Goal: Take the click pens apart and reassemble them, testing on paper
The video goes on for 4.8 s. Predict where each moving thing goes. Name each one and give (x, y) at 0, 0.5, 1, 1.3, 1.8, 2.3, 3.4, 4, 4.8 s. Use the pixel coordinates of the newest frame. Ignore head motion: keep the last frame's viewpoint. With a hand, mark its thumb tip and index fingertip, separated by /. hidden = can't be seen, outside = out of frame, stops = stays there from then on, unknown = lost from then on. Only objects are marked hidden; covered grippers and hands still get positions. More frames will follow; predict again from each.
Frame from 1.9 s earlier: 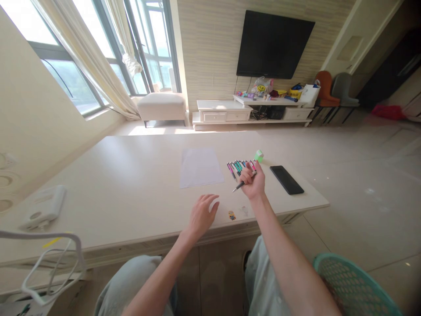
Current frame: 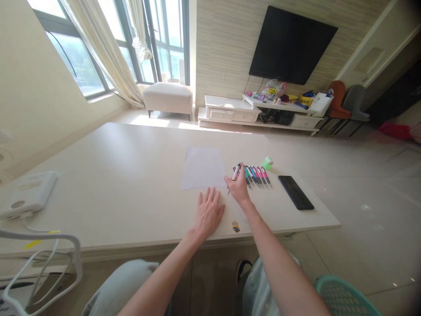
bunch of colored click pens: (255, 176) (255, 176) (255, 176) (255, 176) (255, 176) (255, 176) (241, 173) (235, 182) (189, 203)
left hand: (223, 205)/(221, 192) (216, 211)/(218, 199) (216, 212)/(218, 199) (215, 213)/(219, 200) (231, 291)/(225, 293) (214, 292)/(223, 291) (217, 292)/(220, 292) (218, 234)/(222, 237) (197, 195)/(201, 189)
right hand: (227, 179)/(231, 167) (230, 185)/(232, 170) (236, 179)/(235, 171) (239, 176)/(239, 174) (209, 226)/(214, 234) (190, 271)/(193, 270) (236, 177)/(246, 166) (230, 179)/(232, 180) (188, 213)/(193, 185)

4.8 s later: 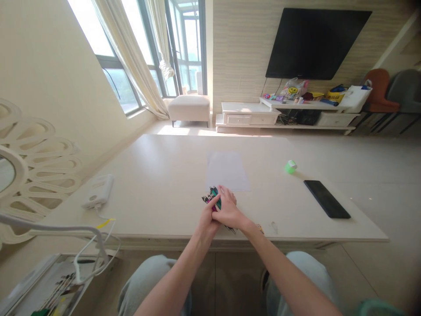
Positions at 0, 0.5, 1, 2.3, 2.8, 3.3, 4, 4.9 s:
bunch of colored click pens: (216, 202) (170, 185) hidden (154, 184) stops
magenta click pen (barrel): hidden hidden hidden (202, 190) (226, 198) (229, 202) (222, 201) (223, 200)
dark pen grip section with tip: hidden hidden hidden (217, 187) (238, 197) (235, 202) (231, 200) (234, 199)
left hand: (221, 195)/(225, 190) (181, 177)/(176, 179) unknown
right hand: (214, 212)/(217, 186) (238, 192)/(237, 186) (241, 192)/(238, 187) (236, 191)/(229, 206) (240, 190)/(244, 204) (234, 196)/(242, 209) (230, 201)/(230, 202) (232, 200)/(233, 198)

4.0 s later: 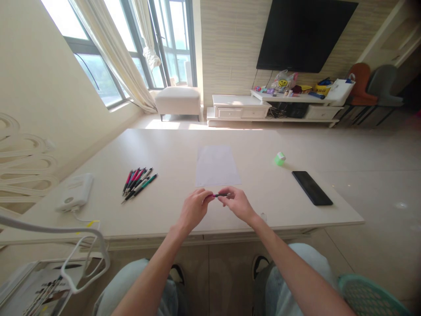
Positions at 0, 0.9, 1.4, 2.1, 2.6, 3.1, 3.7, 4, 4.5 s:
magenta click pen (barrel): (211, 197) (212, 195) (212, 195) (209, 194) (209, 193) (211, 196) (212, 204) (218, 210) (214, 206)
dark pen grip section with tip: (220, 195) (223, 194) (221, 194) (230, 183) (238, 183) (235, 191) hidden hidden hidden
thin pen ink refill: hidden hidden hidden (221, 188) (209, 177) (206, 177) (216, 183) (223, 187) (219, 184)
left hand: (213, 197)/(215, 199) (215, 195)/(217, 196) (215, 195)/(217, 196) (214, 193)/(217, 193) (212, 188)/(211, 188) (212, 188)/(213, 186) (215, 190)/(218, 194) (222, 194)/(225, 199) (218, 192)/(221, 197)
right hand: (219, 196)/(219, 196) (221, 195)/(222, 193) (223, 192)/(223, 192) (233, 184)/(235, 176) (240, 184)/(242, 183) (238, 193)/(234, 190) (234, 187)/(235, 187) (224, 186)/(222, 189) (234, 191)/(235, 194)

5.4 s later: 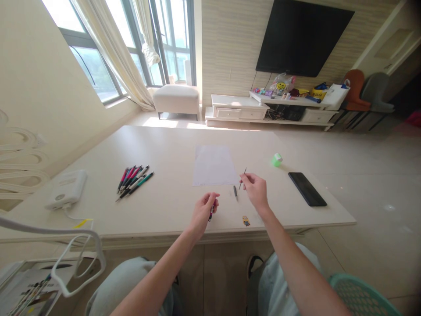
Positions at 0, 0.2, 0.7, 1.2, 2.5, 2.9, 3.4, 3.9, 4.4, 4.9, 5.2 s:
magenta click pen (barrel): (212, 211) (206, 203) (211, 194) (216, 197) (218, 195) (210, 197) (216, 199) (217, 198) (215, 196) (217, 196) (219, 197)
thin pen ink refill: (243, 178) (227, 190) (227, 196) (227, 196) (226, 192) (228, 198) (231, 185) (223, 187) (217, 185) (224, 185) (227, 187)
left hand: (216, 193)/(220, 197) (210, 191)/(212, 189) (217, 192)/(215, 195) (208, 195)/(206, 201) (219, 197)/(215, 198) (213, 202)/(213, 200) (218, 203)/(220, 199) (219, 202)/(221, 196) (219, 200)/(220, 197) (220, 200)/(221, 197) (221, 202)/(223, 198)
right hand: (239, 177)/(236, 180) (227, 192)/(227, 187) (242, 184)/(241, 181) (253, 197)/(251, 198) (228, 197)/(230, 196) (228, 204)/(230, 205) (231, 186)/(232, 189) (228, 191)/(226, 190) (229, 192)/(228, 194) (240, 178)/(236, 177) (240, 181)/(237, 177)

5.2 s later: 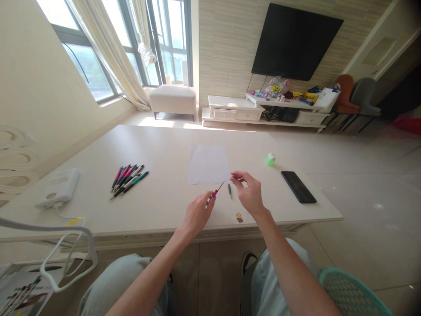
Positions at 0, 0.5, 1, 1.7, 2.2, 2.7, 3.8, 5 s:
dark pen grip section with tip: (230, 190) (230, 190) (230, 190) (229, 188) (230, 175) (226, 180) (219, 189) (220, 186)
right hand: (233, 179)/(231, 175) (232, 179)/(229, 177) (233, 183)/(227, 177) (230, 192)/(233, 192) (237, 174)/(237, 171) (232, 178)/(231, 177) (224, 183)/(227, 188) (228, 179)/(227, 179)

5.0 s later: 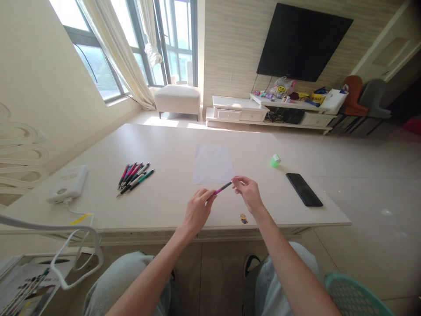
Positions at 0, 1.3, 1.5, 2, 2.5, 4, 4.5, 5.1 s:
magenta click pen (barrel): (215, 193) (223, 198) (220, 195) (216, 191) (261, 178) (246, 173) (246, 174) (244, 168)
dark pen grip section with tip: (226, 186) (229, 187) (228, 188) (203, 184) (248, 190) (235, 177) (235, 178) (241, 180)
left hand: (216, 196)/(219, 193) (224, 201)/(226, 200) (222, 201)/(223, 201) (212, 189)/(215, 188) (232, 214)/(234, 212) (236, 200)/(234, 187) stops
right hand: (234, 179)/(232, 180) (235, 180)/(230, 179) (232, 180)/(230, 182) (214, 198)/(212, 188) (267, 167)/(266, 177) (235, 171)/(233, 175) (237, 175)/(234, 179) (237, 173)/(241, 164)

